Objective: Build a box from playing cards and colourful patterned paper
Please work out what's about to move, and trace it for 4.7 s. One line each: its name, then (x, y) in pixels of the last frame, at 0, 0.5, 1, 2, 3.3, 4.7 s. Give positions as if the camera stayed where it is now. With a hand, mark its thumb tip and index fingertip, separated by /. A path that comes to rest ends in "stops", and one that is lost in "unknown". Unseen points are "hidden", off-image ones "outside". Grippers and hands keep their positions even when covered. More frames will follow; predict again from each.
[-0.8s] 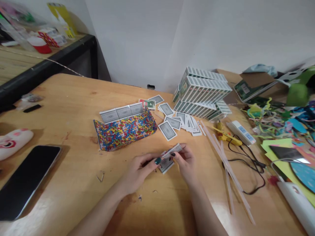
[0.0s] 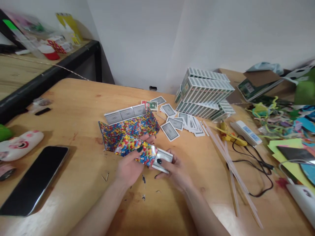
large card box base lined with colourful paper: (129, 128) (129, 128) (129, 128) (129, 128) (142, 147) (142, 154)
playing-card side strip with colourful paper: (145, 153) (147, 159) (145, 158) (160, 160) (178, 154) (175, 146)
left hand: (140, 148)/(145, 139) (135, 143)/(140, 145) unknown
right hand: (160, 161)/(164, 157) (152, 167)/(155, 161) (158, 161)/(159, 164) (162, 159)/(158, 159) (178, 147)/(180, 144) (175, 140)/(181, 128)

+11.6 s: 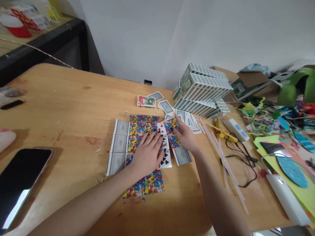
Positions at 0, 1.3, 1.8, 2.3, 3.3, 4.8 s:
playing-card side strip with colourful paper: (177, 142) (174, 143) (175, 143) (175, 143) (172, 142) (167, 144)
left hand: (164, 151)/(164, 138) (164, 151)/(165, 138) (165, 151)/(164, 138) (164, 151)/(164, 137) (149, 145)/(148, 132) unknown
right hand: (173, 130)/(176, 115) (172, 129)/(176, 115) (173, 131)/(176, 120) (171, 128)/(169, 123) (165, 127)/(167, 127) (163, 127)/(163, 125)

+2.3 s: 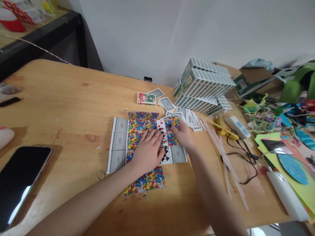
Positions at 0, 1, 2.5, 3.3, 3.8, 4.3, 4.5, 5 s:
playing-card side strip with colourful paper: (175, 140) (172, 140) (168, 141) (166, 142) stops
left hand: (165, 148)/(164, 135) (150, 142)/(148, 130) unknown
right hand: (171, 125)/(169, 120) (166, 125)/(167, 124) (163, 124)/(164, 122) (165, 131)/(166, 129) (162, 131)/(163, 129) (161, 132)/(162, 130) (162, 132)/(162, 130) (159, 124)/(160, 121)

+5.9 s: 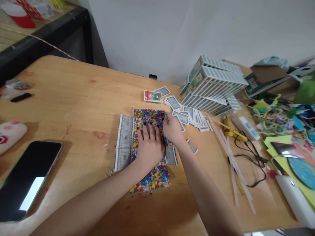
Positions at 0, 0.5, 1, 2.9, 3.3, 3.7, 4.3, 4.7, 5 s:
large card box base lined with colourful paper: (148, 149) (149, 150) (149, 150) (148, 142) (147, 142) (148, 143) (147, 143) (148, 146) (150, 146)
right hand: (166, 120)/(160, 114) (165, 117)/(160, 115) (167, 135)/(167, 119) (173, 168)/(170, 158) (177, 167)/(170, 161) (173, 160)/(169, 168) (173, 162)/(167, 155) (173, 164)/(167, 153) (168, 152)/(172, 135)

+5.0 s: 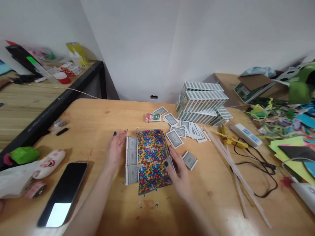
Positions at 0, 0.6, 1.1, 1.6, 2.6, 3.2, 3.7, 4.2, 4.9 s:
large card box base lined with colourful paper: (152, 160) (156, 158) (160, 160) (155, 165) (162, 166) (164, 160) (164, 163) (160, 163) (152, 180)
playing-card side strip with colourful paper: (168, 153) (170, 156) (173, 153) (156, 146) (160, 146) (162, 142) (163, 143) (163, 143) (168, 164)
small grey-backed playing card piece: (190, 160) (190, 160) (190, 160) (190, 160) hidden hidden (194, 147) (180, 134) hidden
left hand: (118, 133)/(124, 132) (145, 131)/(148, 131) (142, 133)/(144, 133) (125, 158)/(129, 152) (141, 158)/(141, 145) (142, 155)/(141, 143) (142, 154)/(141, 142) (138, 155)/(139, 145) (144, 145)/(149, 141)
right hand: (167, 164)/(170, 149) (163, 133)/(162, 127) (183, 176)/(186, 164) (176, 148)/(173, 145) (179, 145)/(176, 142) (193, 146)/(191, 138) (194, 153)/(195, 144) (184, 144)/(180, 141) unknown

